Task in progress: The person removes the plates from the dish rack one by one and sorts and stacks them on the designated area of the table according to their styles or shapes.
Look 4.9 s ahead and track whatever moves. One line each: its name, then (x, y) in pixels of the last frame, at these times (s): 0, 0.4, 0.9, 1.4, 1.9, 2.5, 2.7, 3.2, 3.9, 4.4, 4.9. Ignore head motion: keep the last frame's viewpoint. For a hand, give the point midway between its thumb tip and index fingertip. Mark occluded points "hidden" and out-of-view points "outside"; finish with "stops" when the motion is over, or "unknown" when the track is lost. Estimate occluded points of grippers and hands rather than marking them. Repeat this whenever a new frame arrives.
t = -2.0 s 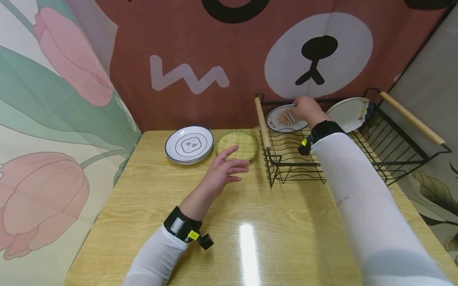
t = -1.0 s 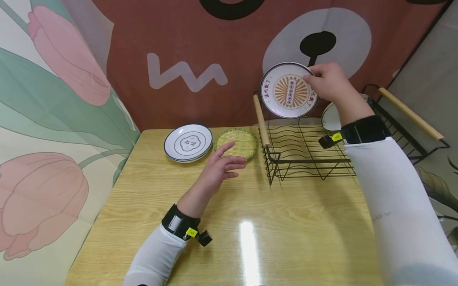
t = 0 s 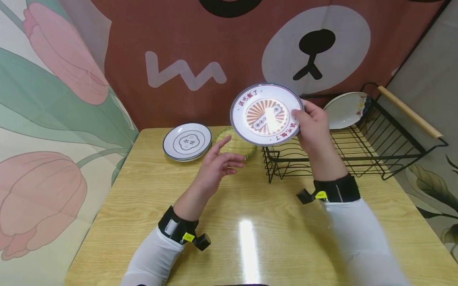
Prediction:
white plate with orange sunburst pattern: (268, 115) (259, 129) (256, 132) (247, 135) (241, 130) (228, 123) (221, 124) (225, 133) (233, 143) stops
left hand: (233, 143) (229, 141) (229, 142) (225, 140) (216, 134) (202, 127) (201, 129) (211, 137) (222, 147) stops
right hand: (295, 102) (288, 120) (285, 126) (280, 132) (272, 130) (256, 124) (248, 125) (248, 134) (254, 147) stops

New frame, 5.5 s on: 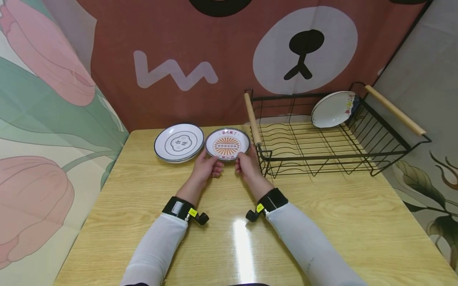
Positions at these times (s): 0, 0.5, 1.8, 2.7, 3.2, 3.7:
left hand: (215, 150) (213, 151) (213, 150) (205, 138) (216, 140) (223, 145)
right hand: (247, 149) (247, 149) (246, 147) (216, 145) (235, 119) (276, 88)

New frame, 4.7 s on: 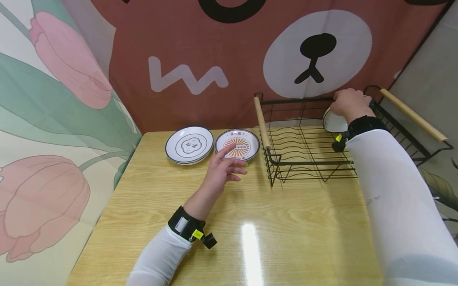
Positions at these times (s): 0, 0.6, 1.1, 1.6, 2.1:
white plate with colorful floral rim: (341, 116) (341, 117) (342, 116) (339, 115) (331, 109)
right hand: (338, 102) (344, 102) (347, 102) (349, 100) (350, 96)

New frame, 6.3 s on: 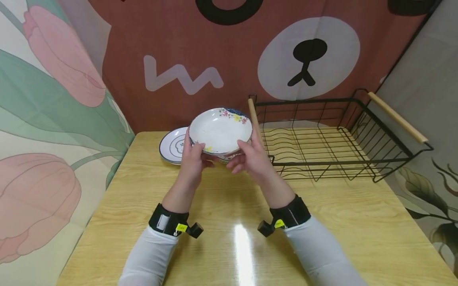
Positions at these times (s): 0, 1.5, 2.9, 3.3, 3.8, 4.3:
white plate with colorful floral rim: (220, 131) (229, 144) (231, 144) stops
left hand: (200, 133) (213, 150) (217, 148) stops
right hand: (245, 128) (246, 146) stops

